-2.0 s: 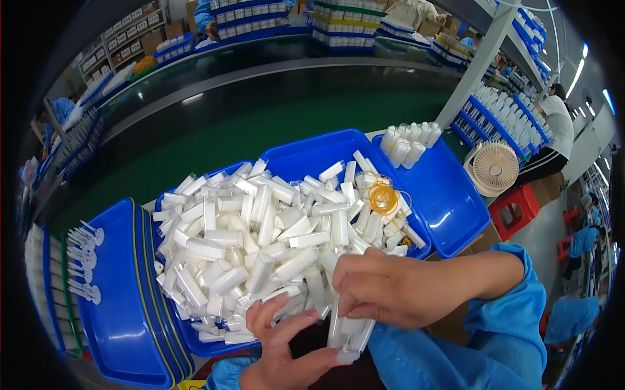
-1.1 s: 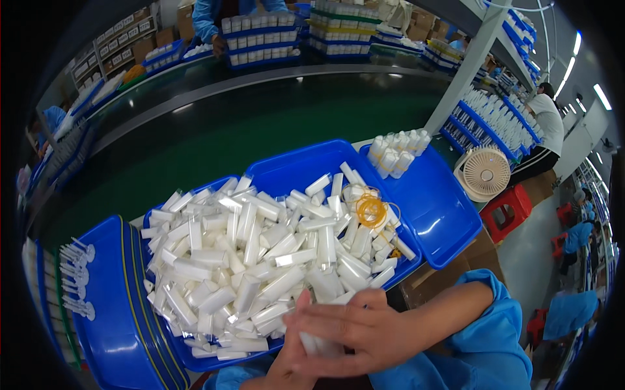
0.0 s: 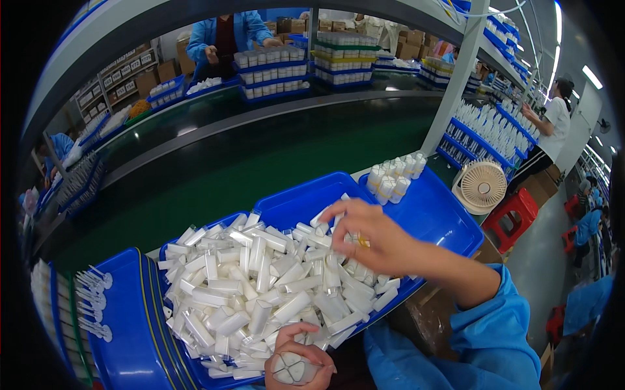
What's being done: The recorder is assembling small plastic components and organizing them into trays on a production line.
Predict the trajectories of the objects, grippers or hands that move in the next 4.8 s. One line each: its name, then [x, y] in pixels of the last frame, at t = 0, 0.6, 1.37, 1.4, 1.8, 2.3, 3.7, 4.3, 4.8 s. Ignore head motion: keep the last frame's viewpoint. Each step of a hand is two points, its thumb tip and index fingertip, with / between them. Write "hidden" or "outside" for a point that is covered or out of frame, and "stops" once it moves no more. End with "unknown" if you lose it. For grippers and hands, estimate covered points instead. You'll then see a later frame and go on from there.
white four-bottle bundle: [294, 367] [325, 370] [358, 360] [362, 352] [424, 172] [415, 172] [408, 168] stops
white pronged round base: hidden hidden hidden hidden hidden hidden [308, 366] [319, 356] [320, 368]
white wedge-shaped bottle: hidden hidden hidden hidden hidden hidden [311, 280] [330, 298] [332, 346]
left hand: [334, 364]/[319, 358] [336, 365]/[277, 318] [356, 380]/[344, 345] [360, 387]/[348, 346] outside [119, 327]/[116, 312] [309, 369]/[307, 366] [317, 358]/[317, 354] [323, 370]/[313, 358]
right hand: [338, 250]/[341, 246] outside/[335, 381] [371, 368]/[353, 346] [377, 362]/[360, 340] [424, 171]/[434, 161] [419, 166]/[424, 161] [311, 260]/[288, 250] [335, 284]/[310, 262] [343, 340]/[314, 324]

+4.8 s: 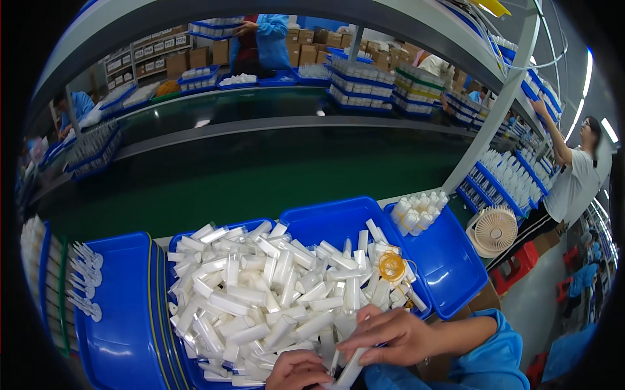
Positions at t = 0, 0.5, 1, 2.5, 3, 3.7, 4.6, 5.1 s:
white pronged round base: [332, 384] [310, 380] [319, 376] outside [328, 376] [336, 385] [323, 386] [331, 383]
white wedge-shaped bottle: [353, 366] [319, 349] [334, 348] [332, 360] [342, 349] [352, 364] [334, 355] [346, 353]
white wedge-shaped bottle: hidden [328, 242] [328, 283] [325, 352] [321, 343] [330, 356] [325, 348] [335, 348]
white wedge-shaped bottle: hidden hidden hidden [348, 230] [340, 301] [365, 328] [310, 353] [321, 350]
white wedge-shaped bottle: hidden hidden hidden hidden hidden hidden [318, 246] [331, 262]
left hand: [334, 387]/[326, 375] [311, 382]/[303, 372] [324, 379]/[324, 373] outside/[319, 386] [325, 376]/[327, 375] [334, 386]/[337, 385] [326, 385]/[316, 380] [332, 384]/[329, 381]
right hand: [363, 360]/[340, 343] [335, 250]/[332, 232] [339, 296]/[325, 287] [352, 237]/[345, 230] [340, 299]/[313, 270] [363, 326]/[356, 318] [325, 253]/[327, 242] [329, 258]/[314, 235]

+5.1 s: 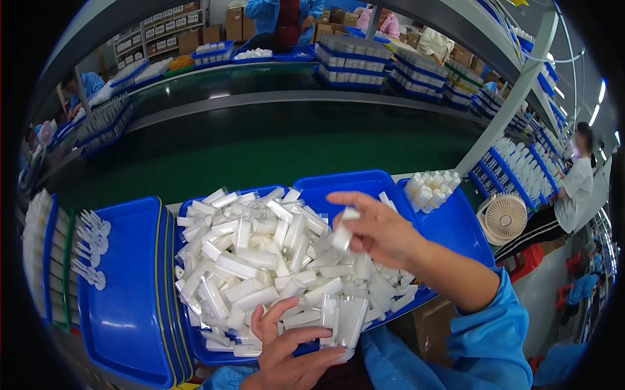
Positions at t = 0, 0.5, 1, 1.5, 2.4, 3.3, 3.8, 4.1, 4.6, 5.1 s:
white pronged round base: [337, 356] [345, 357] [353, 358] [363, 363] hidden hidden hidden hidden hidden hidden
white wedge-shaped bottle: [355, 324] [364, 325] [377, 337] [380, 345] [356, 361] [342, 360] [336, 362] hidden hidden hidden
white wedge-shaped bottle: [345, 318] [352, 327] hidden hidden [344, 356] [344, 347] [339, 350] hidden hidden hidden
white wedge-shaped bottle: [330, 320] [338, 323] [352, 331] [356, 338] [336, 364] [330, 347] [325, 350] hidden hidden hidden
white wedge-shaped bottle: [345, 229] [357, 283] [378, 307] [369, 341] [350, 369] [328, 361] [322, 360] hidden hidden hidden
bunch of yellow rubber bands: [405, 237] [405, 237] [405, 237] [405, 237] [395, 243] [384, 235] [374, 234] [389, 234] stops
yellow rubber band: hidden hidden hidden hidden hidden hidden hidden [384, 225] [384, 283] [379, 359]
left hand: [338, 358]/[335, 353] [347, 358]/[343, 353] [355, 365]/[356, 358] [358, 365]/[319, 328] [371, 389]/[370, 367] [364, 361]/[358, 353] [359, 365]/[353, 360] [358, 365]/[352, 359] [356, 367]/[333, 352] outside
right hand: [343, 224]/[329, 201] [357, 278]/[333, 240] [375, 302]/[350, 270] [369, 345]/[349, 316] [393, 233]/[395, 229] [389, 213]/[393, 214] [379, 220]/[387, 218] [386, 218]/[383, 213] [356, 353]/[349, 350] [382, 365]/[376, 359]

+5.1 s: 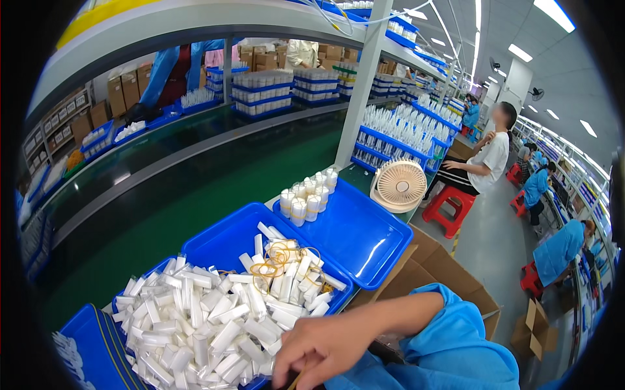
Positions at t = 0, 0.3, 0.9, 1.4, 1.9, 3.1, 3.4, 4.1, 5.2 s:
white pronged round base: hidden hidden hidden [288, 360] [339, 242] hidden hidden hidden hidden
white pronged round base: hidden hidden hidden hidden hidden hidden hidden outside [268, 386]
white wedge-shaped bottle: hidden hidden hidden hidden hidden hidden hidden [208, 252] [267, 332]
yellow rubber band: [295, 379] [286, 372] [294, 362] [300, 355] hidden hidden hidden hidden hidden
left hand: outside [285, 389]/[259, 365] [280, 383]/[248, 364] outside/[276, 367] outside [88, 376]/[80, 363] [76, 355]/[74, 349] outside [271, 387]/[267, 385]
right hand: [300, 384]/[294, 380] outside outside/[243, 382] [315, 367]/[285, 353] [343, 237]/[338, 224] [310, 182]/[306, 168] [225, 248]/[213, 242] [219, 253]/[202, 251] [265, 324]/[241, 307]

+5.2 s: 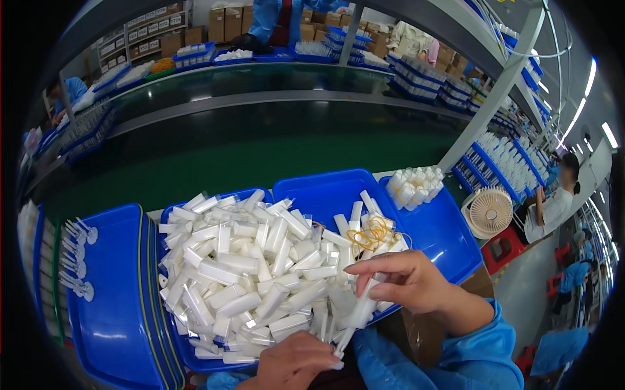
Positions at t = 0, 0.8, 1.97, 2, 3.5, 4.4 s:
white pronged round base: [332, 361] [314, 369] [326, 348] [328, 349] [319, 374] [325, 360]
white wedge-shaped bottle: [364, 304] [332, 339] [342, 319] [344, 319] [336, 345] [341, 336]
white wedge-shaped bottle: hidden hidden [341, 280] [344, 280] [331, 334] [324, 324]
white wedge-shaped bottle: hidden hidden hidden hidden [366, 195] [338, 287]
left hand: [332, 362]/[333, 359] [312, 366]/[303, 357] [330, 352]/[332, 348] [329, 351]/[331, 347] [329, 374]/[315, 366] [328, 362]/[328, 359]
right hand: [367, 296]/[347, 270] [334, 340]/[306, 316] [337, 276]/[319, 253] [339, 278]/[319, 254] [372, 202]/[374, 193] [345, 291]/[329, 285]

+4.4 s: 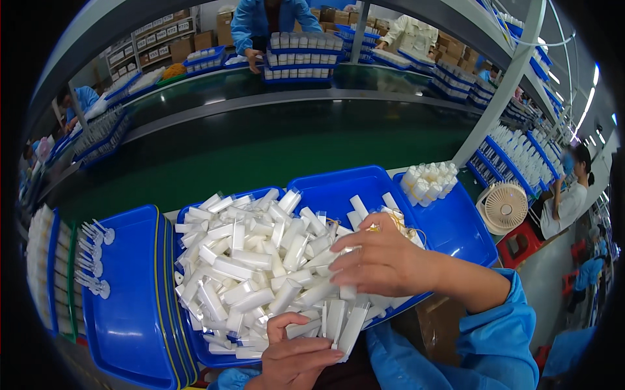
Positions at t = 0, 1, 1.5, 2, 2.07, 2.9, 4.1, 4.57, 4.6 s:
white pronged round base: [334, 356] [338, 374] [323, 368] [329, 360] [331, 359] [346, 359] hidden hidden hidden
white wedge-shaped bottle: [352, 331] [365, 356] [341, 340] [344, 331] [346, 331] [362, 336] hidden [343, 364] [345, 365]
white wedge-shaped bottle: [335, 320] [331, 324] [328, 326] [333, 324] [336, 324] hidden hidden [342, 351] [344, 351]
white wedge-shaped bottle: [349, 283] [344, 335] [321, 330] [317, 323] [320, 322] [341, 325] hidden [328, 350] [330, 350]
white wedge-shaped bottle: hidden hidden [324, 237] [338, 242] [339, 256] [363, 312] hidden [324, 361] [326, 362]
left hand: [338, 358]/[337, 355] [343, 380]/[344, 374] [328, 366]/[316, 360] [336, 363]/[330, 356] [338, 362]/[332, 355] [350, 361]/[349, 360] [355, 360]/[368, 334] [366, 382]/[359, 363] [366, 383]/[357, 365]
right hand: [357, 287]/[340, 281] [375, 368]/[356, 355] [324, 252]/[318, 232] [331, 247]/[322, 225] [335, 258]/[321, 235] [362, 302]/[360, 299] [346, 389]/outside [353, 249]/[340, 220] [351, 230]/[341, 209]

